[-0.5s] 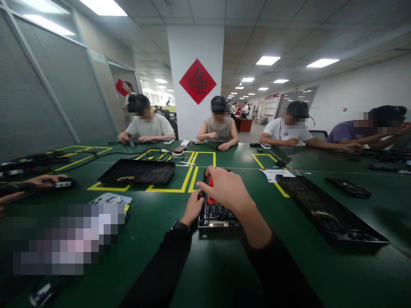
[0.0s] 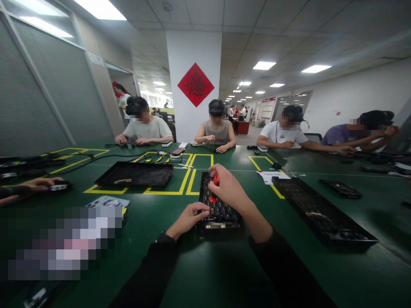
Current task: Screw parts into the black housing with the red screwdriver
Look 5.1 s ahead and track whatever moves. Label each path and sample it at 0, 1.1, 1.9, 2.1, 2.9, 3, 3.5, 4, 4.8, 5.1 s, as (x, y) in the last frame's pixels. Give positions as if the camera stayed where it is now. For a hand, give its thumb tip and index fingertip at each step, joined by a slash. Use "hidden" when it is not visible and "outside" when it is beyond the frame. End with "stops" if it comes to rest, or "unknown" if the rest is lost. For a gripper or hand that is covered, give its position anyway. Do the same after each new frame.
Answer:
red and black screwdriver: (213, 195) (216, 194) (236, 193) (230, 188) (230, 185) (233, 185) (246, 197) (248, 198) (228, 200) (230, 197)
left hand: (209, 211)/(212, 211) (201, 210)/(207, 223) (201, 195)/(202, 190) (200, 197)/(203, 192) (200, 196)/(203, 193) (201, 196)/(204, 193) (216, 207)/(218, 201) (216, 204)/(217, 202) (215, 203)/(216, 205) (215, 202)/(216, 205)
right hand: (212, 182)/(210, 172) (213, 205)/(209, 209) (227, 192)/(227, 193) (221, 191)/(220, 193) (223, 188)/(223, 190) (225, 187)/(226, 189) (232, 196)/(233, 199) (233, 196)/(233, 199) (223, 205)/(220, 204) (224, 201)/(220, 202)

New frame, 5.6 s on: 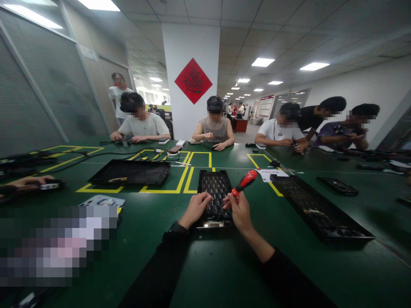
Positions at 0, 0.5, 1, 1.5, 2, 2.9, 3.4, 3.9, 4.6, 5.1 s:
red and black screwdriver: (238, 189) (233, 191) (230, 194) (227, 191) stops
left hand: (212, 196)/(214, 201) (215, 197)/(219, 213) (215, 198)/(218, 216) (220, 213)/(222, 213) (221, 214)/(219, 212) stops
right hand: (230, 194)/(229, 195) (228, 198)/(227, 200) (225, 200)/(224, 201) (225, 199)/(219, 199) (221, 201)/(222, 201) stops

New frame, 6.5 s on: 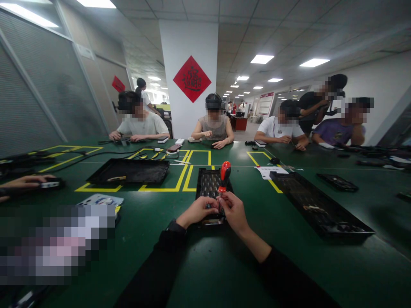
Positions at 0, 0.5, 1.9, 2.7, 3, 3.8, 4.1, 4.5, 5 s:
red and black screwdriver: (223, 187) (223, 187) (220, 185) (240, 187) (242, 187) (238, 189) stops
left hand: (219, 211)/(219, 211) (220, 211)/(219, 212) (220, 211)/(218, 211) (220, 214)/(221, 208) (221, 212)/(220, 209) (221, 213)/(221, 209) (213, 194)/(218, 208) stops
right hand: (221, 199)/(218, 196) (221, 198)/(218, 194) (217, 190)/(219, 189) (240, 184)/(240, 188) (243, 185)/(241, 188) (233, 191)/(235, 190) (235, 190)/(237, 191) (233, 193)/(235, 193) (233, 194)/(234, 193)

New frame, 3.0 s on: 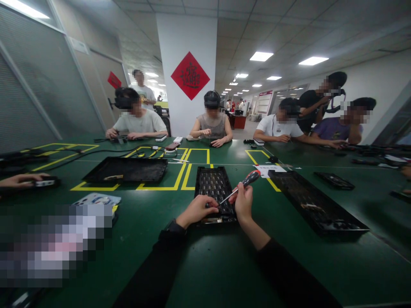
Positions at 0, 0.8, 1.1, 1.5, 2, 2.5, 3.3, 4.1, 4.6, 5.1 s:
red and black screwdriver: (241, 186) (237, 187) (237, 187) (237, 189) (236, 189) (228, 187) (220, 186) stops
left hand: (220, 211)/(219, 208) (220, 211)/(220, 207) (212, 193)/(217, 206) (211, 193)/(217, 210) (212, 193)/(218, 212) (219, 202)/(220, 204) (222, 208)/(219, 206) (197, 187)/(198, 181) stops
right hand: (242, 184)/(240, 187) (233, 190)/(234, 189) (234, 189)/(236, 190) (233, 191)/(234, 191) (232, 192)/(233, 192) (226, 191)/(228, 189) (216, 174)/(220, 170) (213, 172)/(220, 170) (216, 172)/(222, 172) (217, 172)/(220, 171)

